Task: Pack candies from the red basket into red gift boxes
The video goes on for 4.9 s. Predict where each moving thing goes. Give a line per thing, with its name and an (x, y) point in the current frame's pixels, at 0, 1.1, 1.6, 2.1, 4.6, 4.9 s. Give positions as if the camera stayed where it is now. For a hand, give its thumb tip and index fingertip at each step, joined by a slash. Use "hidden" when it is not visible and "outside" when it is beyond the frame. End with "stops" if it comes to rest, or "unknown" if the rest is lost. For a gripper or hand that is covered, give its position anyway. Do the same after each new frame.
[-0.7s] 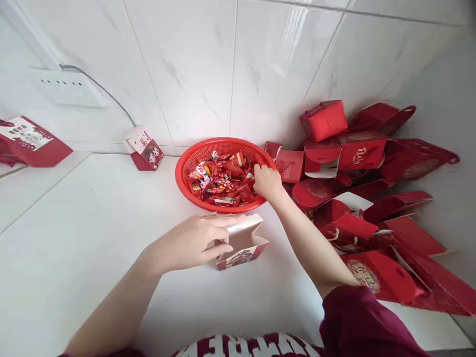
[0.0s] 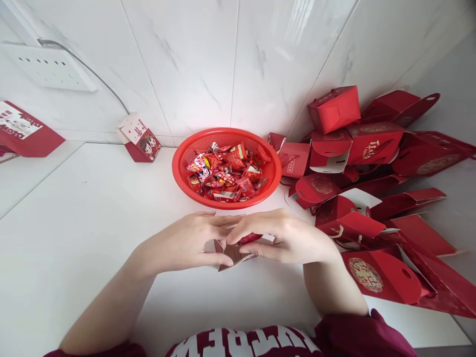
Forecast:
red wrapped candy packet: (249, 239) (241, 245) stops
left hand: (233, 260)/(234, 263) (205, 181)/(210, 183) (196, 190)/(203, 196) (196, 190)/(203, 196) (220, 150)/(217, 161) (218, 133)/(225, 153)
right hand: (245, 249)/(233, 250) (250, 166)/(240, 168) (244, 182)/(240, 186) unknown

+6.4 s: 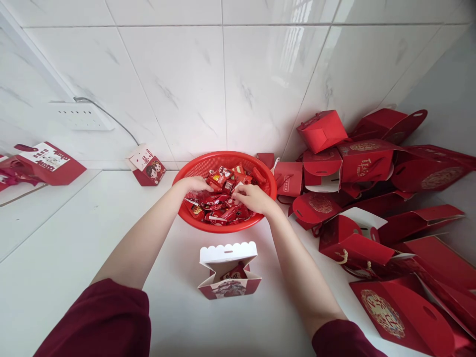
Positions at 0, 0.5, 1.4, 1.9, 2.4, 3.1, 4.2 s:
red and white illustrated gift box with scalloped flap: (229, 273) (229, 273) (229, 273) (229, 273) (229, 273) (229, 273) (233, 298)
red candy with white label: hidden hidden hidden hidden (220, 179) (234, 183) (219, 289)
left hand: (213, 185)/(210, 188) (210, 167)/(211, 168) (207, 197)/(216, 184) (223, 191)/(216, 196) (223, 182)/(219, 187) (230, 191)/(224, 198) (224, 321)/(215, 284)
right hand: (234, 195)/(234, 201) (234, 195)/(234, 201) (234, 196)/(234, 203) (233, 197)/(233, 203) (234, 196)/(234, 202) (234, 188)/(234, 174) (241, 293)/(226, 287)

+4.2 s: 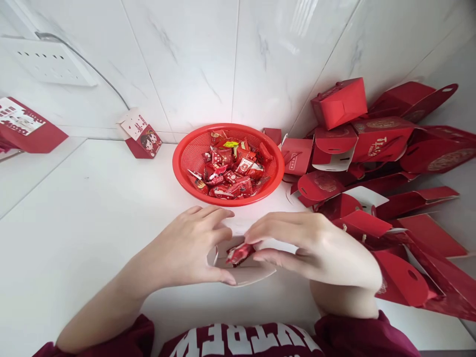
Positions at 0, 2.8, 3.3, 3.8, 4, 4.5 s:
red and white illustrated gift box with scalloped flap: (242, 264) (240, 239) (240, 239) (240, 239) (242, 244) (231, 228)
right hand: (263, 258)/(248, 252) (342, 198)/(323, 200) (340, 205)/(318, 205) (318, 202)/(301, 202) (316, 196)/(304, 198) (292, 184)/(285, 188)

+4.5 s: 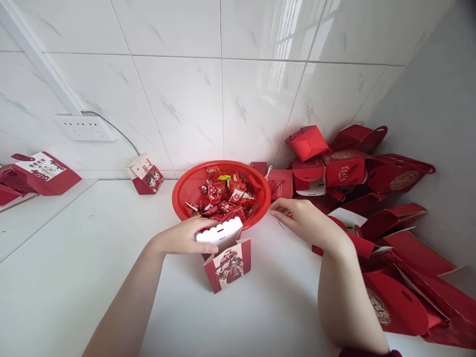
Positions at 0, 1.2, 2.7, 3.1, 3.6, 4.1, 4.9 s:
red candy packet with white emblem: hidden hidden hidden hidden hidden (238, 204) (217, 220)
left hand: (218, 249)/(224, 226) (209, 262)/(227, 227) (210, 261)/(225, 227) (210, 261)/(225, 227) (208, 257)/(224, 227) (211, 252)/(223, 226) (205, 216)/(219, 223)
right hand: (275, 211)/(271, 215) (230, 203)/(231, 200) unknown

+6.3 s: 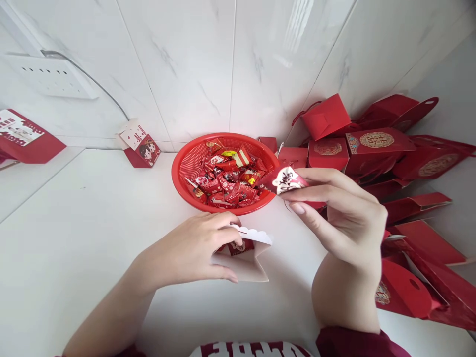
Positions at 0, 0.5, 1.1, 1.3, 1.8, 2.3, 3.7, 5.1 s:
red candy packet with white emblem: (285, 180) (244, 164) hidden hidden hidden hidden hidden hidden
shiny dark red wrapped candy: hidden hidden hidden hidden hidden (238, 192) (279, 205) hidden
left hand: (239, 282)/(241, 253) (239, 283)/(241, 257) (239, 281)/(239, 261) (238, 280)/(239, 260) (238, 283)/(238, 262) (238, 284)/(237, 263) (245, 282)/(250, 245) (226, 226)/(230, 219)
right hand: (292, 203)/(284, 197) (253, 168)/(244, 159) (238, 197)/(227, 190) (222, 182)/(218, 182) (233, 189)/(230, 189) (239, 198)/(235, 194) (301, 213)/(297, 207) (253, 224)/(239, 225)

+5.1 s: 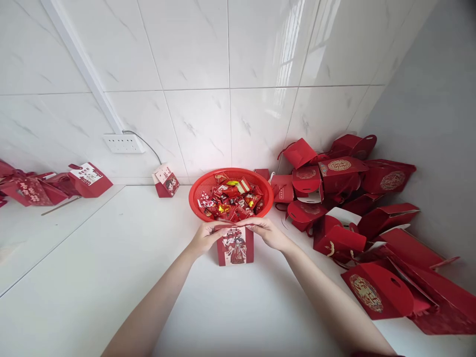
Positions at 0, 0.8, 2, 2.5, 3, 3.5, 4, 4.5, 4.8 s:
red and white illustrated gift box with scalloped flap: (235, 244) (234, 249) (170, 204) (174, 195) (178, 186) (183, 176) stops
left hand: (230, 231)/(233, 229) (231, 236)/(231, 240) (159, 200)/(159, 209) unknown
right hand: (247, 227)/(239, 230) (243, 237)/(235, 231) (218, 279)/(208, 282) (220, 275)/(211, 278) (219, 274)/(210, 278) (256, 217)/(245, 215) (393, 195)/(386, 192) (376, 203)/(378, 200) (374, 206)/(385, 203)

